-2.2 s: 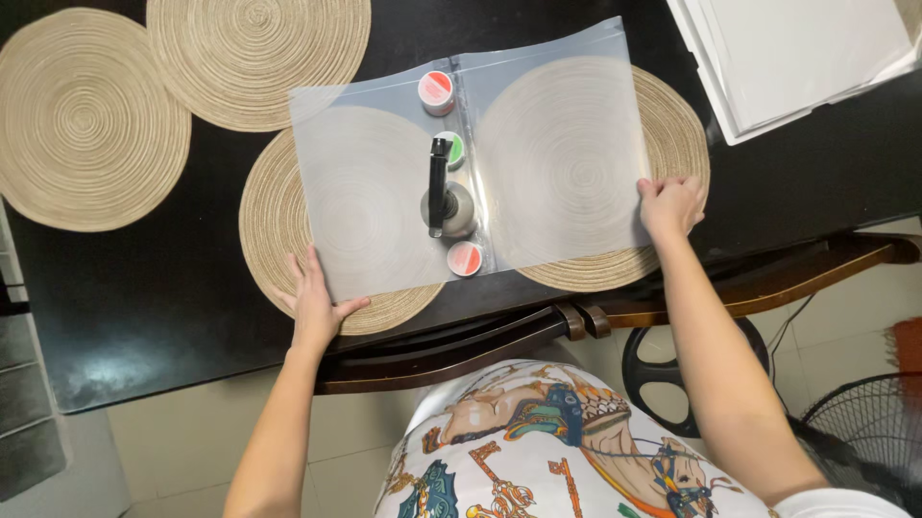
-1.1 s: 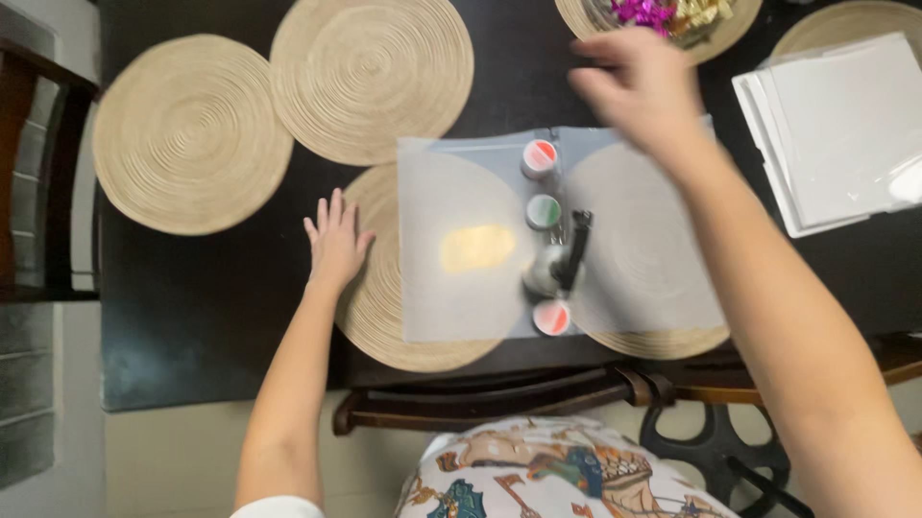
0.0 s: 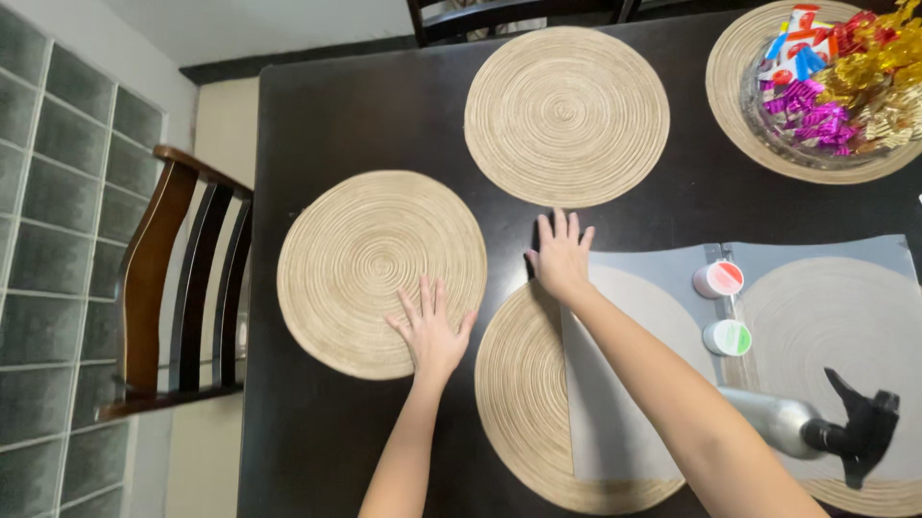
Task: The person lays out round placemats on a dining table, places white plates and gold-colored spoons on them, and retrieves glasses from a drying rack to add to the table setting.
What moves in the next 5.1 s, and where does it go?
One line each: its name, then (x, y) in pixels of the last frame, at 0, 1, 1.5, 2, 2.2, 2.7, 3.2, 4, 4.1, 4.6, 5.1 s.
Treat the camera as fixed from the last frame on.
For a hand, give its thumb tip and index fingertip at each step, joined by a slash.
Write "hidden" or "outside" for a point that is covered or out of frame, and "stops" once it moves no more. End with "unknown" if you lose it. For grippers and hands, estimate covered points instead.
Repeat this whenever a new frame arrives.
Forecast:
left hand: (472, 311)/(436, 279) outside outside outside outside outside outside outside outside outside outside
right hand: (527, 257)/(547, 219) outside outside outside outside outside outside outside outside outside outside

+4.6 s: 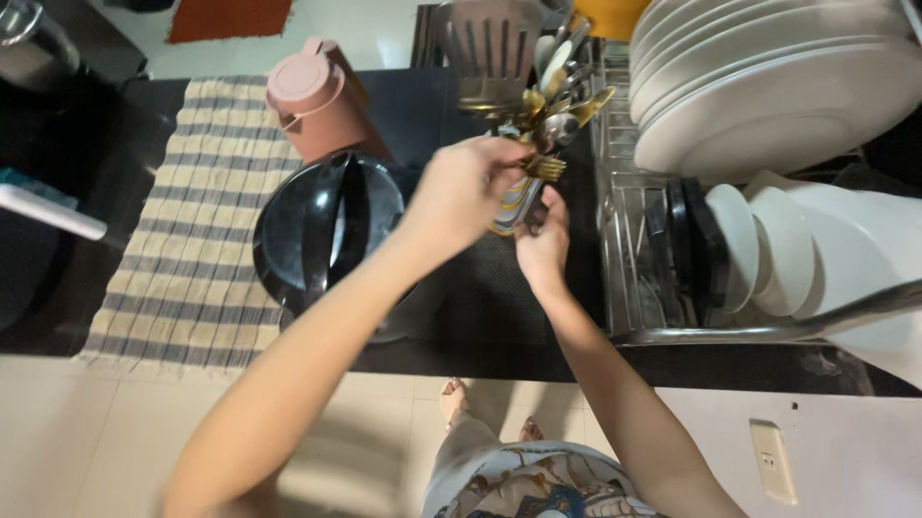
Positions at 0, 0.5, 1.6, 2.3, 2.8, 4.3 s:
white dinner plate: (778, 115) (787, 109) (760, 80) (644, 228) (295, 449) outside
left hand: (507, 173)/(516, 149) (725, 92)/(717, 77) (707, 17)/(695, 23) (590, 299)/(586, 286) outside/(162, 459) outside
right hand: (518, 219)/(547, 187) (619, 221)/(642, 189) (683, 186)/(740, 148) (802, 191)/(711, 157) (501, 298)/(466, 248) outside

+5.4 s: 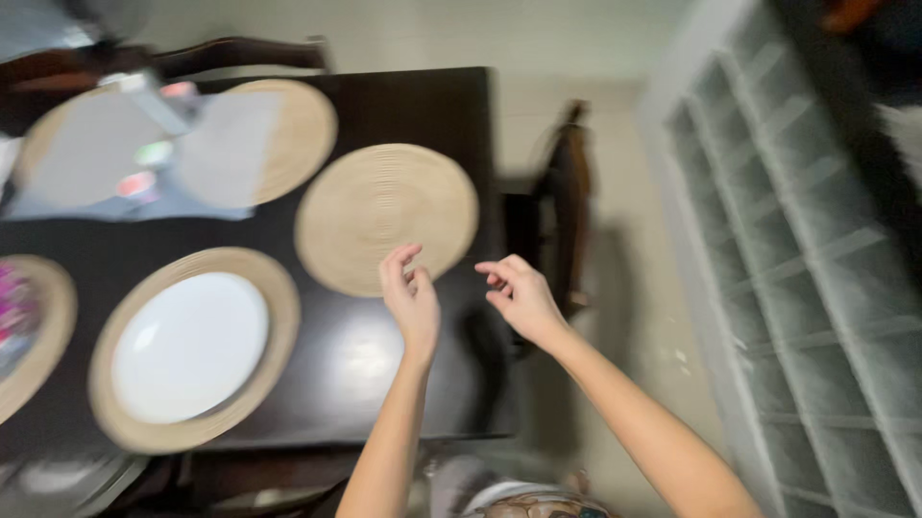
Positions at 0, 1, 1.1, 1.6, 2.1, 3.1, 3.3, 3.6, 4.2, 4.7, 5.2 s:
white dinner plate: outside outside outside outside outside outside outside outside outside outside (844, 269)
left hand: (416, 273)/(414, 252) outside outside outside outside outside outside outside outside outside (738, 356)/(684, 304)
right hand: (492, 296)/(480, 269) outside outside outside outside outside outside outside outside outside (894, 273)/(834, 253)

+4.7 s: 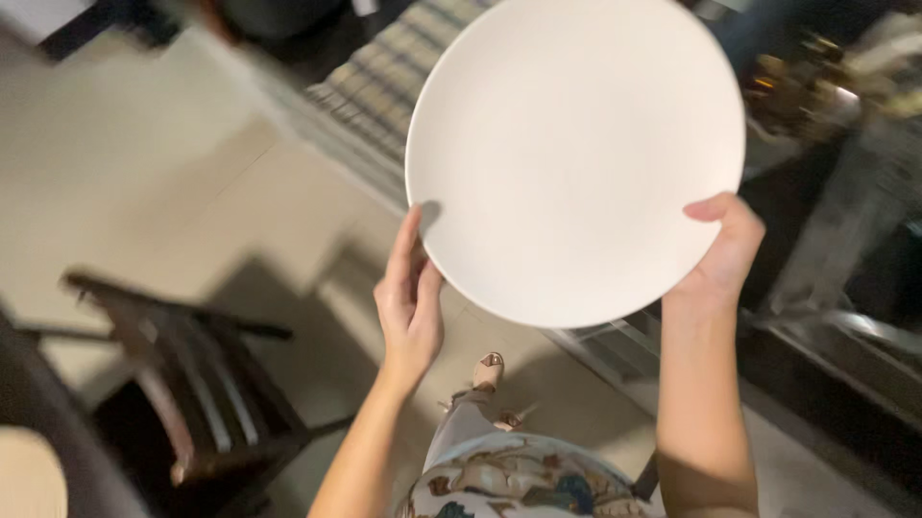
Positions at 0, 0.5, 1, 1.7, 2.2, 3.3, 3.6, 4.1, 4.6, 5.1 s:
white dinner plate: (573, 155) (190, 412) outside outside outside stops
gold spoon: hidden hidden hidden hidden hidden hidden (788, 110) (770, 148) (500, 228) (155, 500)
left hand: (432, 269)/(420, 221) outside outside outside (105, 451)/(73, 443) (705, 187)/(728, 167) (708, 178)/(733, 154) (724, 146)/(749, 128) (439, 224)/(439, 219) (210, 473)/(223, 458)
right hand: (694, 205)/(674, 158) (249, 360)/(238, 350) outside outside (224, 427)/(218, 413) (724, 167)/(748, 131) (730, 149)/(751, 144) (732, 198)/(753, 177) (542, 249)/(541, 250) (254, 451)/(261, 449)

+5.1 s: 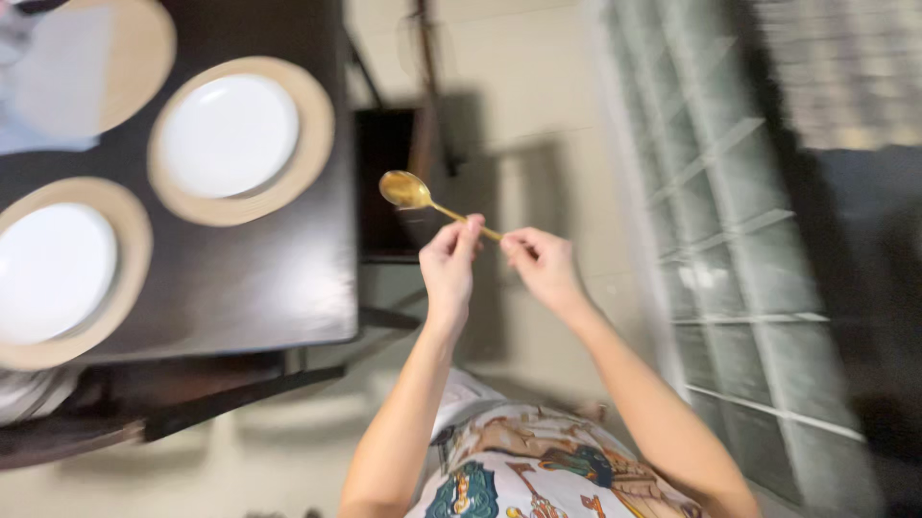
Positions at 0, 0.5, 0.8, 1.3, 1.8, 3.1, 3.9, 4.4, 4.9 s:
gold spoon: (439, 209) (271, 136) (270, 118) (287, 116) stops
gold fork: hidden hidden hidden hidden hidden (769, 165) (291, 152) (289, 128) (289, 128)
left hand: (477, 225)/(485, 222) (293, 244)/(292, 237) (285, 264)/(286, 258) (367, 205)/(373, 196) (806, 308)/(815, 305) (710, 205)/(718, 184) (312, 154)/(313, 157) (376, 121)/(371, 102) (884, 273)/(912, 265)
right hand: (507, 238)/(507, 241) (332, 152)/(334, 162) (327, 121)/(331, 130) (446, 154)/(443, 148) outside (752, 169)/(770, 181) (364, 183)/(368, 178) (500, 176)/(500, 171) outside

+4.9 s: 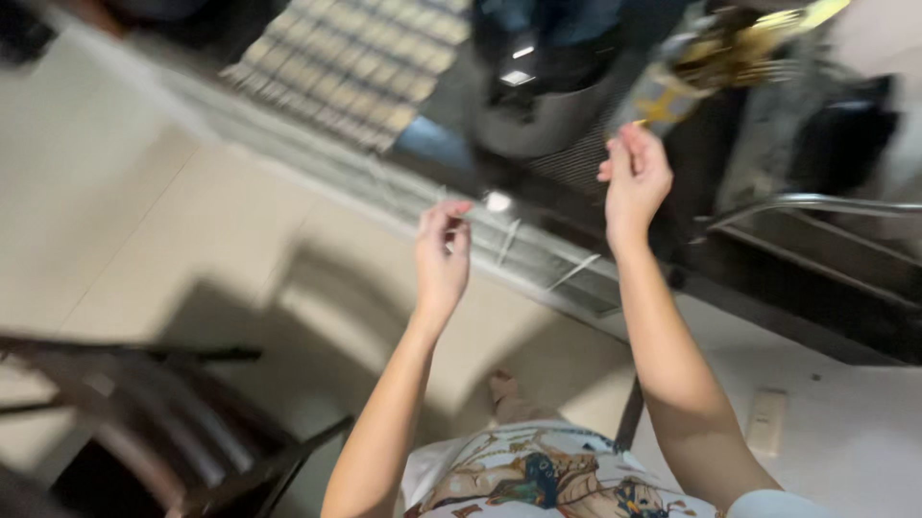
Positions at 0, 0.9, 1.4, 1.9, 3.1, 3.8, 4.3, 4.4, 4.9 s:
gold spoon: hidden (446, 189) outside outside hidden hidden hidden hidden hidden
gold fork: hidden hidden hidden hidden hidden (757, 36) (783, 33) (808, 28) (561, 192)
left hand: (462, 222)/(465, 205) (444, 226)/(433, 202) outside outside (571, 236)/(584, 202) (631, 187)/(646, 155) (637, 184)/(649, 154) (643, 186)/(656, 153) (515, 245)/(518, 218)
right hand: (611, 138)/(619, 125) (474, 153)/(468, 158) outside outside (668, 138)/(682, 112) (763, 35)/(754, 43) (816, 23)/(807, 35) (863, 13)/(855, 23) (626, 140)/(633, 148)

